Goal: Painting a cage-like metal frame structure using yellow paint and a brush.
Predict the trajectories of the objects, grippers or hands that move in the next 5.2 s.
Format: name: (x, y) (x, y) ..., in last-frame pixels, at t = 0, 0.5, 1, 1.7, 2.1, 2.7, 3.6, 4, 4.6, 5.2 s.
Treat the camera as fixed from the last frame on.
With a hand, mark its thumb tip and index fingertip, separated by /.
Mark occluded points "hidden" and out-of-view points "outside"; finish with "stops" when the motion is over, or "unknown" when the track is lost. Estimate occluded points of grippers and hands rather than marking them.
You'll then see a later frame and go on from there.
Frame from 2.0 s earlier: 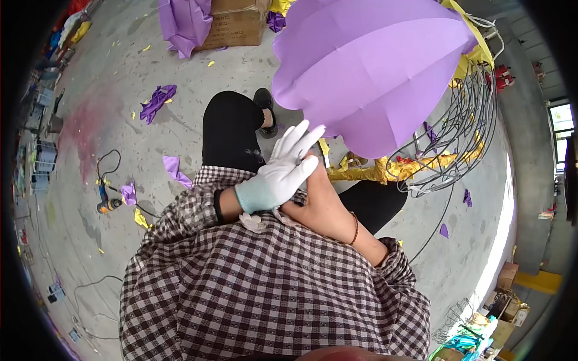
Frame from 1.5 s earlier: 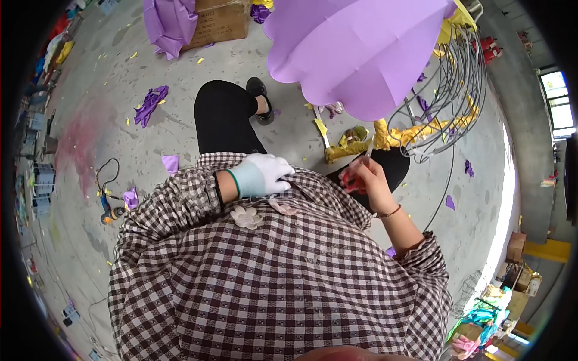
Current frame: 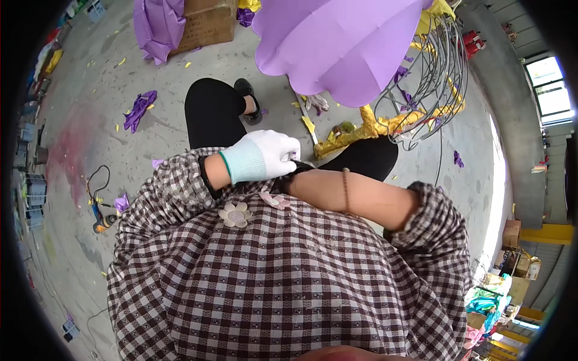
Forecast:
yellow paint cup with blue rim and wire hook: (343, 131) (343, 131) (343, 131) (343, 131) (343, 131) (366, 143) (427, 166) (435, 162) (439, 157) (438, 155)
white paintbrush with yellow handle tip: hidden hidden hidden hidden hidden hidden (421, 178) (435, 168) (457, 150) (461, 161)
small reddish-brown wooden stool: hidden hidden (289, 171) (353, 195) (362, 195) stops
left hand: (290, 164)/(291, 157) (244, 101)/(245, 94) (252, 116)/(249, 105) (334, 194)/(326, 192) (341, 183)/(333, 175) (382, 192)/(376, 182) (422, 184)/(418, 178) (431, 186)/(422, 180) (433, 178)/(426, 171) (434, 176)/(428, 168)
right hand: (301, 202)/(292, 195) (330, 172)/(335, 171) (296, 203)/(288, 198) (368, 213)/(371, 214) (353, 147)/(357, 146) (362, 150)/(364, 154) (489, 151)/(483, 146) (463, 195)/(457, 188) (456, 155)/(459, 145) (462, 164)/(464, 160)

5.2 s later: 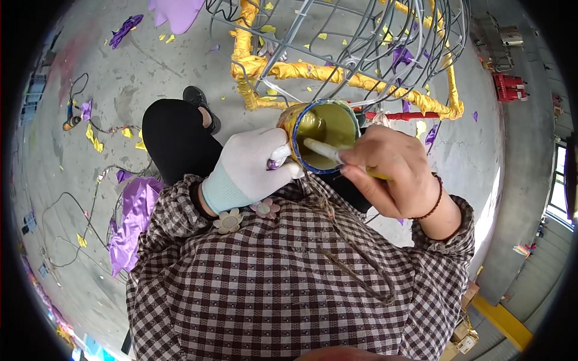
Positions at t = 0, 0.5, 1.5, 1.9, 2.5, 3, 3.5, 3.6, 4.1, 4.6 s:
yellow paint cup with blue rim and wire hook: (322, 135) (312, 122) (304, 129) (282, 108) (67, 107) (111, 99) (125, 96) (128, 94) (135, 94) (139, 96)
white paintbrush with yellow handle tip: (345, 160) (394, 128) (416, 121) (360, 60) (539, 83) hidden hidden hidden hidden hidden
left hand: (296, 169)/(289, 150) (293, 160)/(272, 148) (278, 170)/(256, 157) (274, 139)/(279, 113) (57, 143)/(71, 155) (97, 127)/(99, 127) (107, 118)/(111, 110) (107, 113)/(112, 99) (114, 114)/(116, 116) (121, 117)/(123, 96)
right hand: (351, 170)/(354, 160) (394, 132)/(400, 119) (451, 117)/(452, 115) (436, 54)/(421, 65) (552, 115)/(542, 105) unknown

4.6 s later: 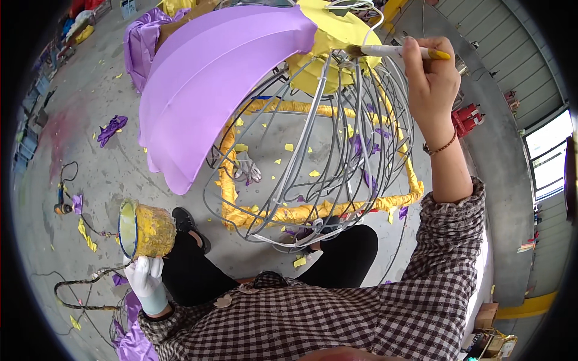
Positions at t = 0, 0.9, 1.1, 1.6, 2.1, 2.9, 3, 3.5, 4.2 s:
yellow paint cup with blue rim and wire hook: (147, 231) (174, 229) (175, 232) (178, 235) (181, 232) (192, 248) (206, 234) (230, 241) (231, 238)
white paintbrush with yellow handle tip: (396, 51) (421, 72) (419, 67) (421, 88) (417, 87) (419, 100) (457, 111) (259, 251) (282, 247)
left hand: (141, 257)/(138, 237) (161, 253)/(164, 247) (163, 255)/(166, 252) (166, 257)/(167, 259) (169, 255)/(164, 269) (182, 283)/(168, 229) (198, 268)/(182, 214) (226, 266)/(215, 243) (223, 269)/(214, 256)
right hand: (401, 42)/(415, 49) (424, 60)/(427, 67) (430, 65)/(433, 76) (432, 79)/(430, 85) (430, 85)/(419, 89) (428, 98)/(423, 102) (481, 111)/(473, 118) (235, 266)/(248, 233) (257, 257)/(281, 225)

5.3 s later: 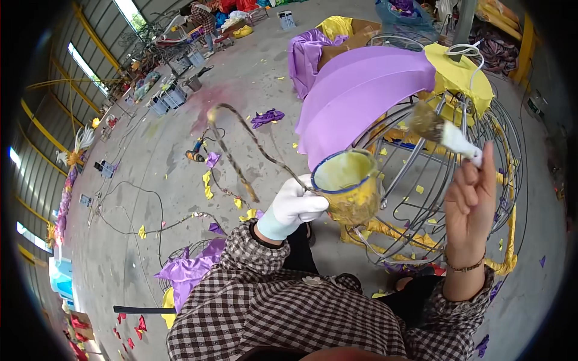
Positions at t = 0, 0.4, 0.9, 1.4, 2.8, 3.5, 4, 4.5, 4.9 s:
yellow paint cup with blue rim and wire hook: (348, 185) (264, 143) (276, 152) (287, 153) (275, 168) (270, 169) (271, 174) (273, 174) (288, 183)
white paintbrush with yellow handle tip: (452, 137) (541, 173) (501, 137) (506, 129) (495, 90) (447, 80) (434, 82) (433, 92) (383, 138)
left hand: (324, 200)/(337, 187) (245, 157)/(245, 176) (259, 167)/(256, 175) (270, 164)/(265, 175) (256, 180)/(255, 188) (256, 180)/(254, 187) (253, 186)/(252, 194) (257, 186)/(255, 193) (279, 200)/(281, 186)
right hand: (489, 149)/(471, 157) (556, 201)/(546, 195) (510, 143)/(507, 141) (514, 128)/(511, 131) (503, 82)/(507, 91) (447, 72)/(459, 75) (421, 68)/(436, 63) (428, 86)/(438, 85) (390, 123)/(398, 127)

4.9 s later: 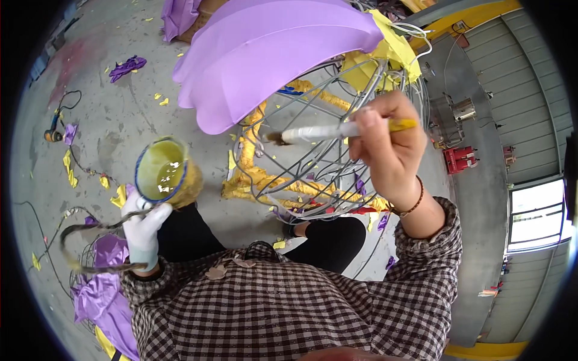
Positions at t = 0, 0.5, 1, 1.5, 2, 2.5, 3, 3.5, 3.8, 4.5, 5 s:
yellow paint cup with blue rim and wire hook: (168, 173) (229, 196) (226, 200) (221, 200) (192, 188) (145, 188) (145, 188) (149, 189) (149, 191) (148, 196) (149, 205)
white paintbrush with yellow handle tip: (339, 131) (237, 207) (257, 186) (293, 185) (305, 147) (361, 87) (314, 118) (268, 151) (244, 172) (235, 186) (239, 160)
left hand: (164, 203)/(159, 179) (225, 227)/(214, 216) (222, 232)/(210, 225) (214, 233)/(202, 224) (180, 218)/(184, 190) (133, 216)/(132, 188) (133, 215)/(133, 188) (137, 216)/(136, 189) (137, 219)/(136, 193) (138, 224)/(137, 198) (138, 229)/(138, 201)
right hand: (359, 115)/(361, 117) (239, 209)/(238, 200) (254, 184)/(258, 170) (296, 190)/(299, 180) (347, 121)/(342, 140) (357, 90)/(372, 93) (323, 112)/(335, 117) (269, 164)/(276, 159) (244, 193)/(245, 183) (235, 200)/(238, 193) (239, 181)/(239, 180)

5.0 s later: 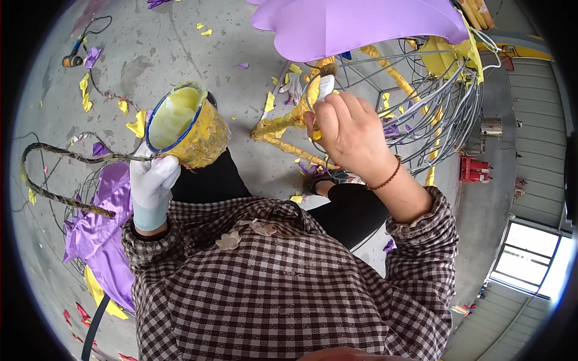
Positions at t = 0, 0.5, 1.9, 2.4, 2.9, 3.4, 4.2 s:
yellow paint cup with blue rim and wire hook: (187, 127) (182, 128) (197, 132) (203, 135) (214, 135) (214, 143) (259, 148)
white paintbrush with yellow handle tip: (323, 95) (296, 133) (309, 165) (313, 149) (316, 180) (327, 204) (437, 211)
left hand: (167, 156)/(172, 123) (160, 158)/(166, 124) (170, 161)/(177, 132) (174, 163)/(183, 135) (184, 160)/(193, 134) (187, 166)/(194, 142) (241, 174)/(241, 151)
right hand: (315, 118)/(321, 115) (296, 146)/(301, 137) (300, 179)/(310, 172) (303, 170)/(312, 164) (308, 197)/(317, 193) (322, 210)/(329, 207) (462, 225)/(457, 216)

